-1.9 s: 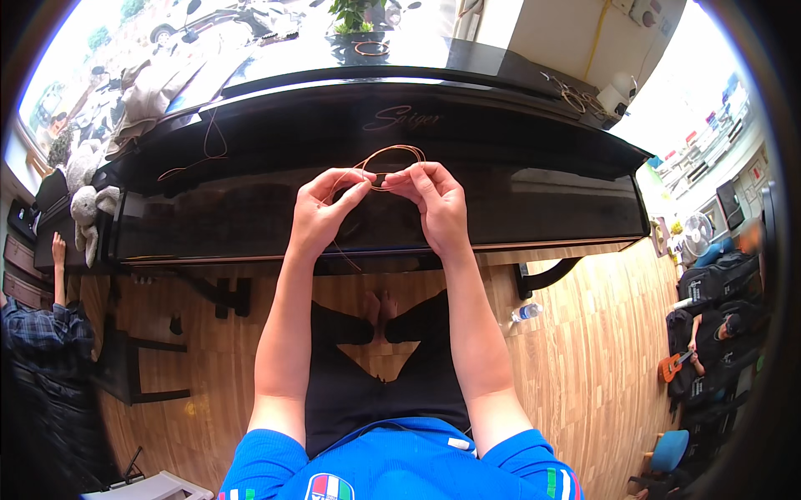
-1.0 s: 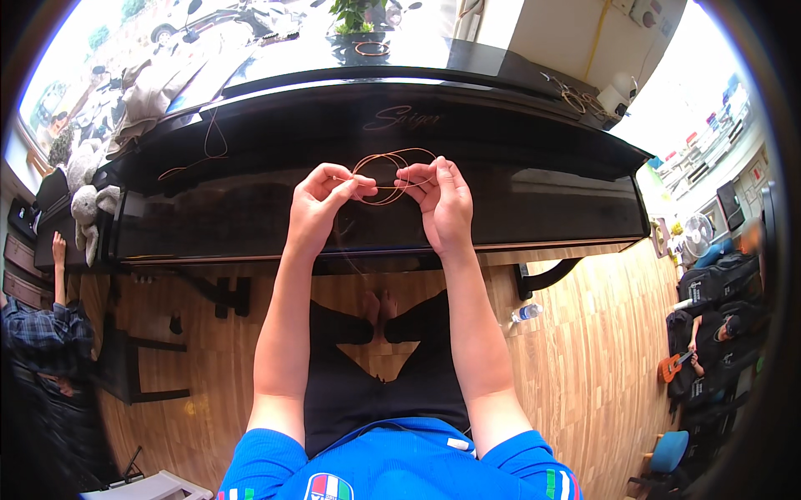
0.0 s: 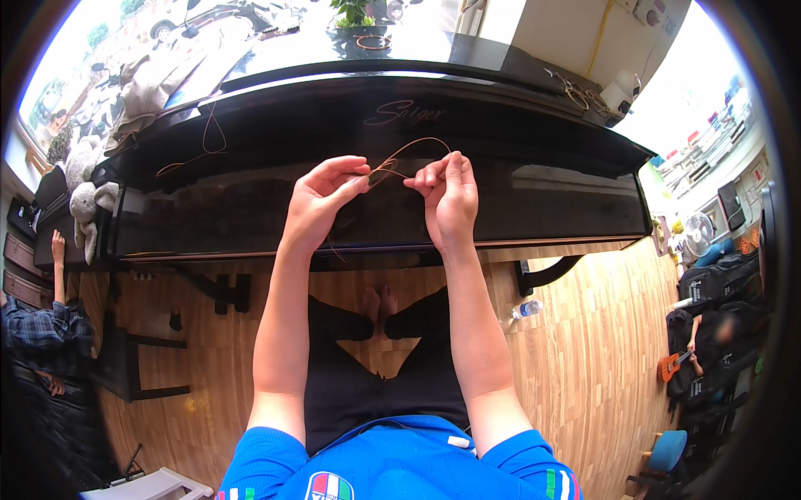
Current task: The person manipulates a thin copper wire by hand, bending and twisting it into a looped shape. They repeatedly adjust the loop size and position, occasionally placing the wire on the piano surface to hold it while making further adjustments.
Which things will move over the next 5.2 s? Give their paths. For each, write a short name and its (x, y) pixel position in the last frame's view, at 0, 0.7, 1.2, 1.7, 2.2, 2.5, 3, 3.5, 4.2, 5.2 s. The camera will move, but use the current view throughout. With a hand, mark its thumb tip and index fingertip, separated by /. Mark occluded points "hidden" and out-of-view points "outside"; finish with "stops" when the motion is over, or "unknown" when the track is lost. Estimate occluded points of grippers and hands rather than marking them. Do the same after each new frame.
thin copper wire: (393, 166) (392, 168) (391, 179) (391, 177) (384, 184) (383, 181) (394, 181) (401, 188) (395, 184) (375, 175)
left hand: (361, 178)/(363, 160) (354, 171)/(361, 155) (367, 183)/(368, 156) (361, 173)/(363, 155) (355, 170)/(361, 153) (353, 168)/(363, 154) (360, 181)/(374, 169) (379, 223)/(389, 179) (381, 213)/(389, 168) (356, 182)/(370, 165)
right hand: (459, 155)/(441, 162) (451, 156)/(440, 160) (454, 155)/(443, 158) (450, 155)/(439, 158) (428, 161)/(427, 151) (401, 171)/(414, 142) (408, 165)/(401, 171) (413, 164)/(398, 174) (420, 162)/(402, 173) (411, 172)/(403, 173)

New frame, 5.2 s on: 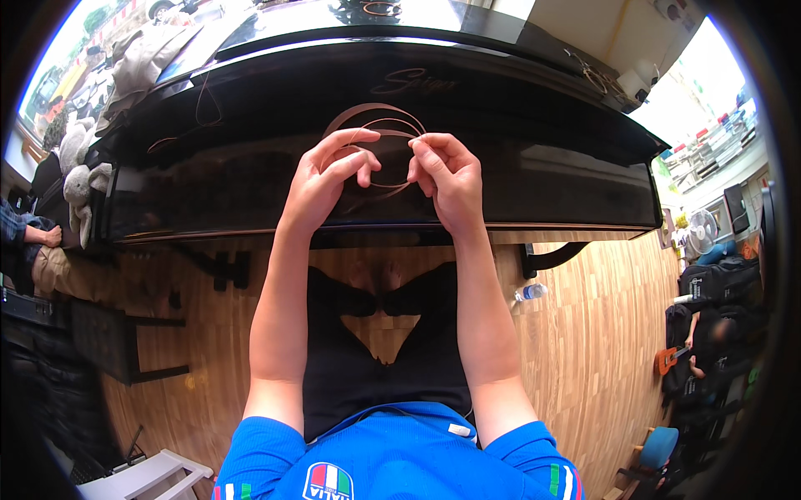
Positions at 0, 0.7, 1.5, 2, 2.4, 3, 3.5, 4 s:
thin copper wire: (382, 147) (395, 169) (403, 174) (214, 250) (35, 269) (93, 193) (156, 102) (199, 50)
left hand: (360, 154)/(377, 137) (346, 134)/(364, 145) (322, 132)/(341, 124) (67, 253)/(67, 225) (41, 327)/(36, 310) (78, 239)/(83, 200) (162, 82)/(170, 79) (205, 42)/(207, 43)
right hand: (421, 145)/(412, 146) (441, 140)/(426, 135) (519, 268)/(512, 273) (502, 259)/(504, 257) outside outside (305, 8)/outside (310, 37)/(318, 30)

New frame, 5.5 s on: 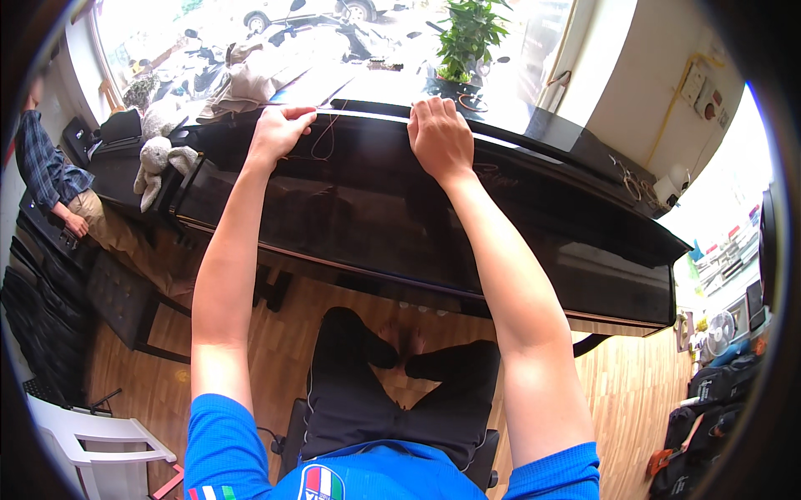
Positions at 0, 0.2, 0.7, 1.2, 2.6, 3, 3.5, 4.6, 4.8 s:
thin copper wire: (304, 111) (310, 111) (299, 112) (293, 109) (285, 112) (280, 129) (267, 140) stops
left hand: (314, 117)/(314, 112) (317, 116)/(320, 109) (302, 116)/(302, 111) (315, 110)/(303, 98) (292, 103)/(296, 101) (287, 133)/(284, 125) (291, 114)/(279, 97) (475, 104)/(469, 95) (482, 111)/(473, 100)

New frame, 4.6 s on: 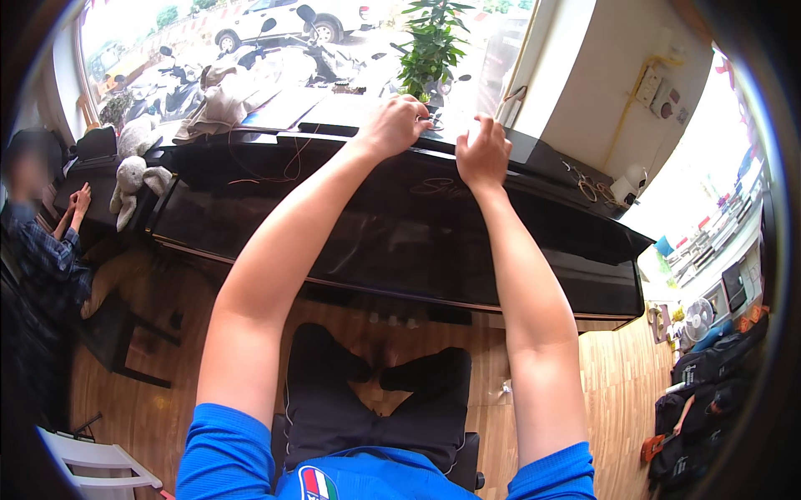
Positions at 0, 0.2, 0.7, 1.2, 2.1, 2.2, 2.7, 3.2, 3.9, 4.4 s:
thin copper wire: (429, 124) (429, 121) (453, 136) (411, 203) (412, 200) (412, 198) (421, 200) (415, 198) (416, 198) (430, 201)
left hand: (429, 123)/(423, 115) (436, 129)/(428, 119) (447, 139)/(443, 133) (415, 195)/(416, 193) (404, 193)/(407, 189) (402, 192)/(406, 189) (408, 197)/(411, 189) (404, 198)/(408, 187) (406, 198)/(409, 186) (418, 207)/(422, 192)
right hand: (461, 128)/(473, 117) (461, 137)/(472, 119) (464, 140)/(474, 124) (452, 153)/(460, 142) (428, 210)/(426, 208) (422, 214)/(420, 214) (432, 212)/(428, 209) (426, 215)/(424, 206) (427, 215)/(425, 206) (438, 213)/(436, 210)

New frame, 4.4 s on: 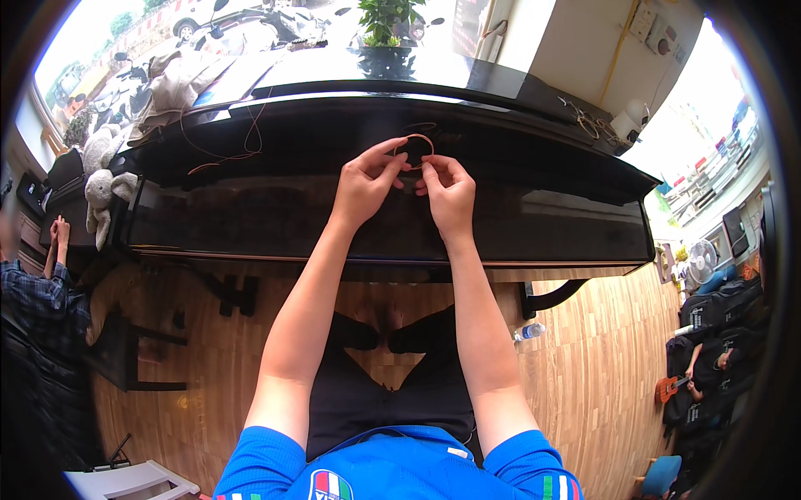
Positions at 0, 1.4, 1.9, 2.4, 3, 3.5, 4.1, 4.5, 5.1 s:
thin copper wire: (416, 151) (407, 162) (405, 157) (405, 160) (409, 165) (406, 166) (407, 172) (406, 170) (439, 200)
left hand: (403, 159)/(405, 141) (396, 151)/(403, 152) (395, 150)/(400, 150) (395, 154)/(399, 151) (403, 158)/(406, 152) (403, 159)/(406, 151) (404, 160)/(407, 150) (403, 160)/(405, 148) (414, 174)/(412, 156)
right hand: (426, 164)/(424, 161) (423, 158)/(418, 164) (413, 166)/(415, 159) (416, 166)/(424, 147) (420, 166)/(428, 152) (417, 163)/(416, 160) (412, 165)/(419, 153) (415, 170)/(439, 140) (435, 160)/(430, 148)

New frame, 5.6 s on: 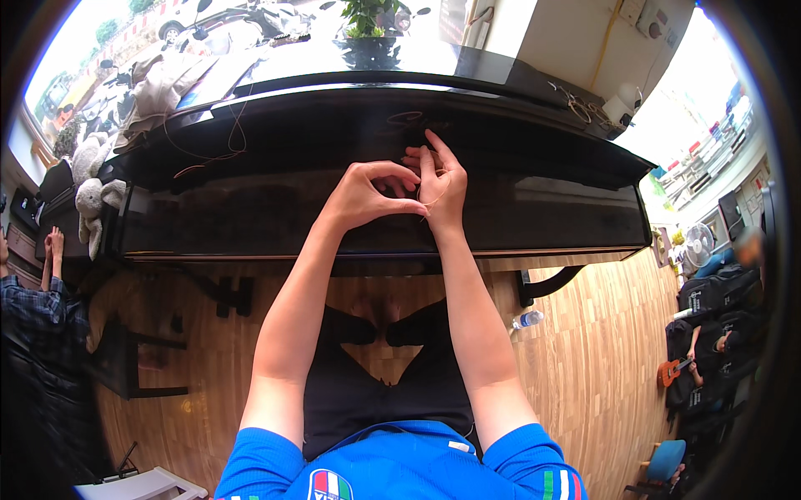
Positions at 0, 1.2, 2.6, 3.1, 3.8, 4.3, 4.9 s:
thin copper wire: (423, 194) (408, 157) (396, 156) (398, 162) (391, 146) (377, 144) (372, 149)
left hand: (422, 210)/(415, 185) (393, 159)/(390, 154) (388, 148)/(391, 139) (393, 159)/(395, 153) (372, 138)/(383, 144) (355, 133)/(375, 136) (344, 129)/(360, 136)
right hand: (425, 147)/(426, 132) (411, 153)/(416, 136) (412, 147)/(412, 145) (415, 147)/(414, 146) (420, 144)/(410, 143) (412, 149)/(412, 143) (418, 157)/(420, 154)

